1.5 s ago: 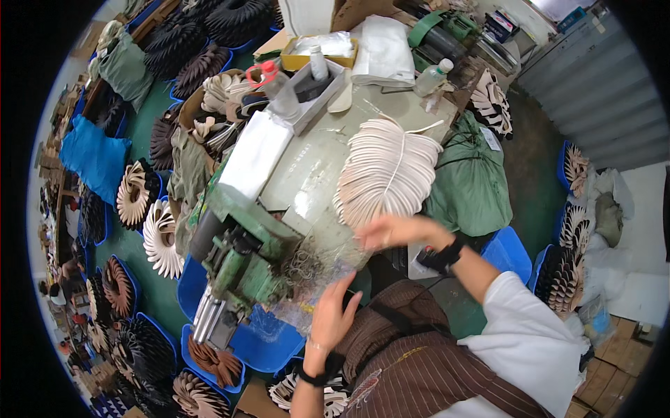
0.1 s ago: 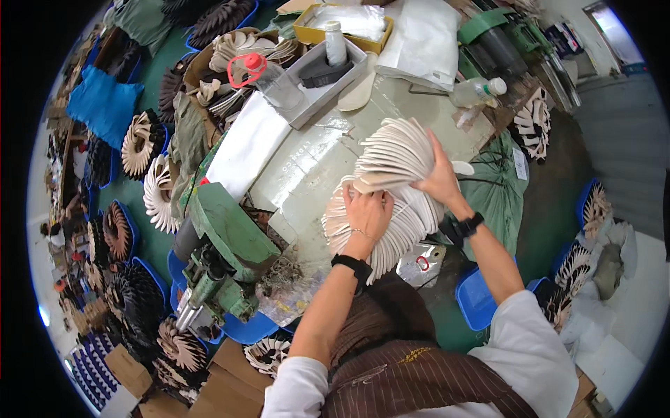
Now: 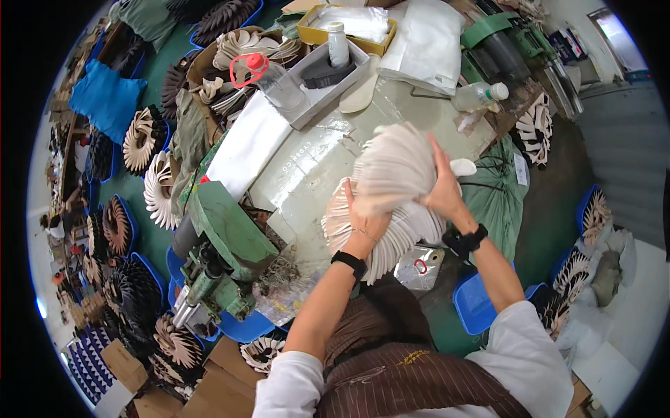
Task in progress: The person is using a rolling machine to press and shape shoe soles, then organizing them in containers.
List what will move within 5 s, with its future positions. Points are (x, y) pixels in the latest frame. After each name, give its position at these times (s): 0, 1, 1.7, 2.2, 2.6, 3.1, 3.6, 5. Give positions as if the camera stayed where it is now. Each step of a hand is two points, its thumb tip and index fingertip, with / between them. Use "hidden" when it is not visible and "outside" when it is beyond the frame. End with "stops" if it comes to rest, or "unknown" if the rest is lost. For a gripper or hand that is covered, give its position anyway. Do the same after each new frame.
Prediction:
stack of beige insoles: (395, 169) (340, 181) (200, 337) (211, 348) (226, 359) (211, 377) (196, 371) (195, 362)
tan insole: hidden hidden (219, 367) (223, 373) (266, 244) (195, 345) hidden hidden
left hand: (393, 199)/(389, 186) (396, 289)/(330, 227) (256, 349)/(196, 343) (240, 372)/(193, 364) (234, 388)/(207, 371) (232, 403)/(211, 388) (215, 392)/(189, 375) (187, 375)/(181, 363)
right hand: (411, 195)/(433, 137) (349, 226)/(434, 164) (274, 368)/(236, 353) (266, 368)/(233, 356) (291, 231)/(279, 202) (246, 394)/(215, 374) (228, 392)/(210, 378) (226, 331)/(222, 319)

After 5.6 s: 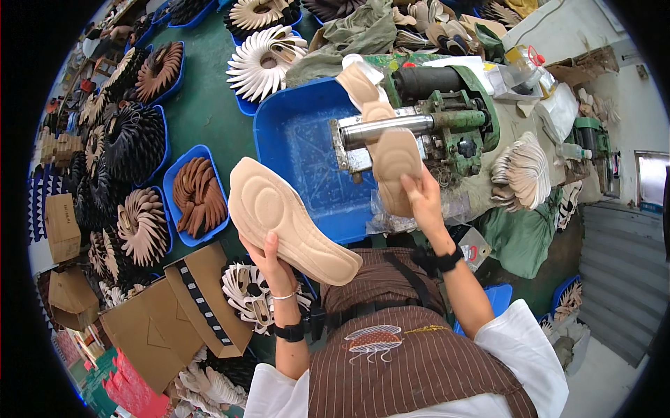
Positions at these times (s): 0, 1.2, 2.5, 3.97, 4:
stack of beige insoles: (288, 223) (258, 255) (302, 249) (322, 206) (324, 206)
left hand: (271, 233)/(249, 216) (244, 263)/(232, 254) (293, 262)/(267, 240) (338, 238)/(271, 219) (341, 237)/(274, 218)
right hand: (404, 177)/(401, 162) (348, 86)/(366, 91) (336, 60)/(340, 76) (357, 246)/(372, 203) (361, 244)/(377, 206)

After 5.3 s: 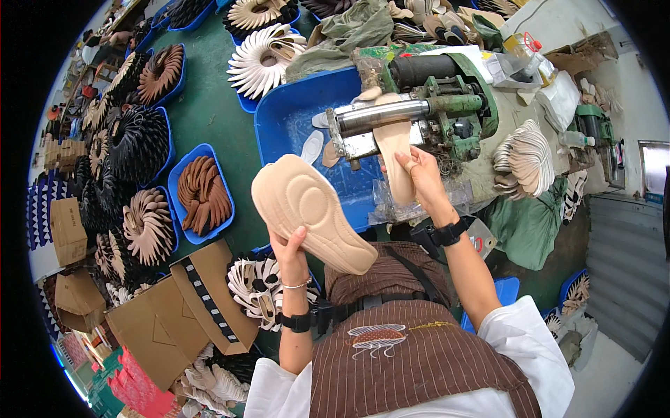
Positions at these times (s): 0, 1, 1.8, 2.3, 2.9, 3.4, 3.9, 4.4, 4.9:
stack of beige insoles: (309, 214) (298, 215) (320, 212) (338, 186) (302, 209) (331, 210) (316, 191) (320, 204) (318, 193)
beige insole: hidden hidden (398, 171) (367, 101) hidden hidden hidden hidden hidden
beige insole: hidden hidden hidden hidden hidden (398, 164) (369, 100) hidden hidden
beige insole: hidden hidden hidden hidden hidden hidden (359, 176) (371, 97) hidden
beige insole: hidden hidden hidden hidden hidden hidden hidden (395, 145) (373, 102)
left hand: (301, 227)/(282, 205) (275, 215)/(277, 201) (307, 214)/(296, 196) (339, 214)/(324, 185) (279, 221)/(297, 193) (316, 227)/(324, 199) (345, 201)/(327, 181) (314, 223)/(329, 193) (348, 208)/(334, 188)
right hand: (399, 155)/(391, 156) (403, 175)/(407, 157) (403, 165)/(400, 160) (359, 221)/(378, 179) (403, 190)/(405, 171) (399, 152)/(395, 151) (372, 207)/(377, 168) (396, 170)/(397, 151) (360, 212)/(361, 195)

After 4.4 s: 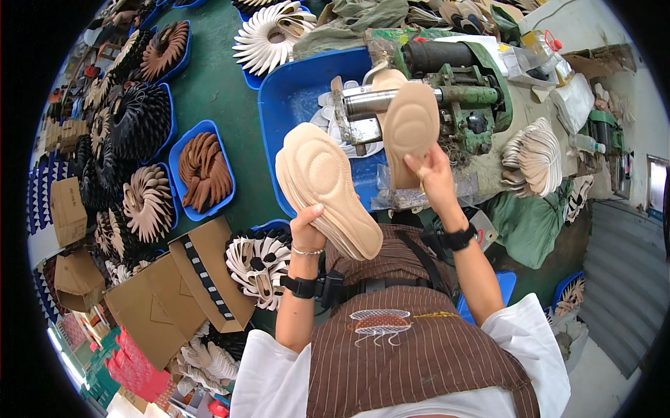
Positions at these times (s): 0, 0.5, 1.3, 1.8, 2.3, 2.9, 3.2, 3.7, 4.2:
stack of beige insoles: (325, 188) (323, 176) (342, 188) (341, 191) (339, 184) (326, 183) (334, 177) stops
beige insole: (409, 133) (389, 85) hidden hidden hidden hidden hidden hidden hidden
beige insole: hidden hidden hidden hidden hidden (408, 163) (393, 94) hidden hidden
left hand: (317, 209)/(335, 176) (353, 194)/(341, 171) (356, 194)/(345, 173) (362, 194)/(354, 171) (355, 179)/(344, 163) (345, 177)/(339, 168) (355, 175)/(341, 165) (346, 173)/(345, 163) (338, 170)/(351, 165)
right hand: (408, 159)/(410, 138) (367, 200)/(368, 181) (416, 158)/(414, 158) (399, 153)/(399, 152) (383, 167)/(382, 163) (413, 164)/(415, 168) (366, 195)/(366, 184) (419, 158)/(417, 151) (418, 144)/(417, 143)

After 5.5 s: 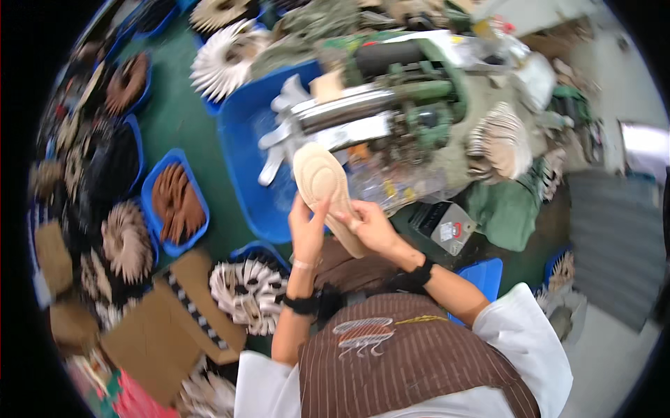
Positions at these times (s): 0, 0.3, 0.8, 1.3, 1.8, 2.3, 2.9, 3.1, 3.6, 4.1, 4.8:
stack of beige insoles: hidden hidden (507, 148) (504, 134) (500, 133) (507, 139) (526, 114) (504, 143) (335, 200) (320, 204) (246, 220)
beige insole: hidden hidden hidden hidden hidden hidden hidden hidden hidden (388, 181) (322, 93)
left hand: (326, 197)/(312, 178) (310, 202)/(297, 183) (399, 206)/(398, 189) (511, 167)/(511, 148) (507, 166)/(506, 151) (508, 167)/(506, 147) (537, 160)/(512, 133) (508, 183)/(467, 151) (369, 228)/(336, 205) (328, 239)/(321, 200) (234, 240)/(243, 200)
right hand: (338, 212)/(330, 212) (338, 180)/(337, 185) (512, 174)/(524, 157) (501, 147)/(506, 114) (503, 144)/(507, 118) (520, 144)/(524, 120) (548, 162)/(559, 123) (534, 184)/(536, 143) (386, 228)/(395, 181) (380, 212)/(367, 180) (364, 162)/(368, 147)

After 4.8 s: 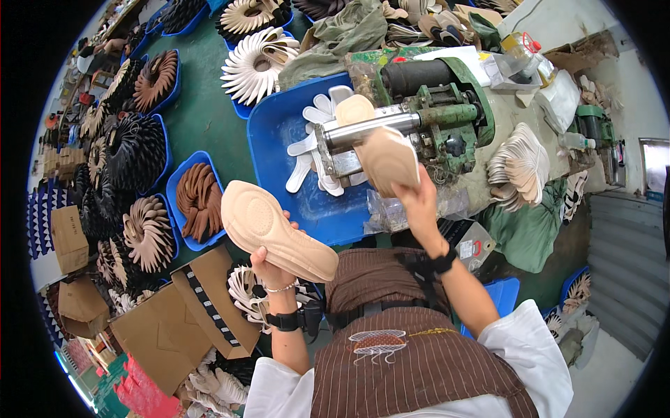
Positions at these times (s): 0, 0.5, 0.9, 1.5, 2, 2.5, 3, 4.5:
stack of beige insoles: (274, 230) (307, 226) (315, 211) (324, 220) (324, 215) (320, 211) (320, 209) (309, 210)
beige insole: (389, 162) (363, 110) hidden hidden hidden hidden hidden hidden
beige insole: hidden (387, 191) (366, 114) hidden hidden hidden hidden hidden
left hand: (261, 248)/(272, 209) (300, 247)/(315, 210) (340, 232)/(328, 205) (328, 241)/(343, 208) (342, 235)/(338, 211) (347, 225)/(337, 204) (353, 226)/(344, 204) (331, 208)/(325, 198)
right hand: (394, 183)/(398, 168) (389, 196)/(389, 181) (354, 228)/(350, 210) (394, 203)/(395, 193) (382, 173)/(378, 174) (390, 170)/(390, 166) (365, 191)/(363, 188) (383, 198)/(384, 197)

